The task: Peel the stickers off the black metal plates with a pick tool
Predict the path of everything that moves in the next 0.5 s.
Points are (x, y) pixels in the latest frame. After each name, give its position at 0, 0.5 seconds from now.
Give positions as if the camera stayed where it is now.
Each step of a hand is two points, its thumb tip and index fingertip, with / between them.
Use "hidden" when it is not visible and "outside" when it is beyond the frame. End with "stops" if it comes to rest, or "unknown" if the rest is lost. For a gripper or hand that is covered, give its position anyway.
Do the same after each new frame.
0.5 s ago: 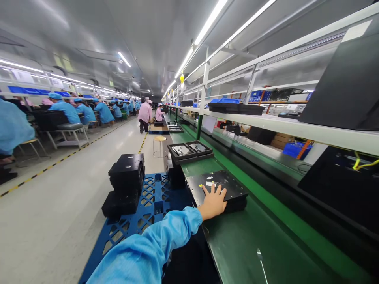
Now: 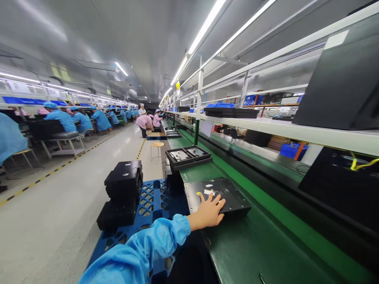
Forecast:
metal pick tool: (262, 278) (232, 249)
left hand: (226, 217)/(225, 201) (215, 220)/(225, 206)

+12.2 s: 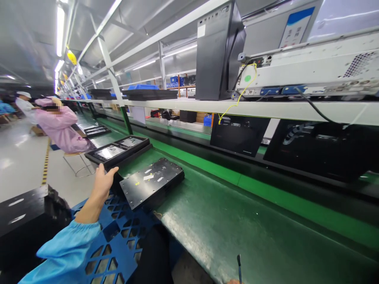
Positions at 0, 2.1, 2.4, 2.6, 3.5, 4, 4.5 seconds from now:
black metal plate with yellow and white stickers: (152, 181) hidden (139, 171) (134, 169) (133, 166) stops
metal pick tool: hidden (260, 278) (217, 214) (205, 206) (165, 203) (162, 205) (161, 208)
black foam tray: hidden outside (320, 264) (269, 234) (239, 213) stops

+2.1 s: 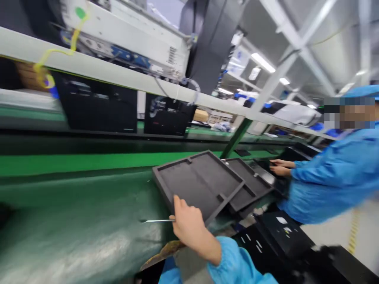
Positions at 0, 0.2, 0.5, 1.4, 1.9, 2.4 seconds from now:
metal pick tool: (158, 221) (111, 206) (90, 210) outside outside outside
black foam tray: (198, 185) (178, 187) (152, 193) (124, 195) stops
right hand: (178, 213)/(179, 198) (126, 207)/(130, 184) (99, 207)/(109, 190) outside outside outside

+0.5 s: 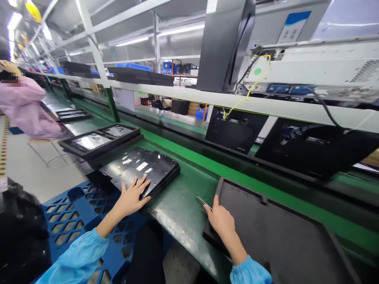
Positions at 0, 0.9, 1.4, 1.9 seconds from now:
metal pick tool: (204, 203) (162, 201) (159, 203) (158, 206)
black foam tray: (278, 237) (248, 216) stops
left hand: (149, 194)/(150, 181) (154, 195)/(158, 179) stops
right hand: (210, 205)/(217, 197) (168, 209)/(164, 213) (167, 213)/(163, 210) (163, 216)/(161, 211)

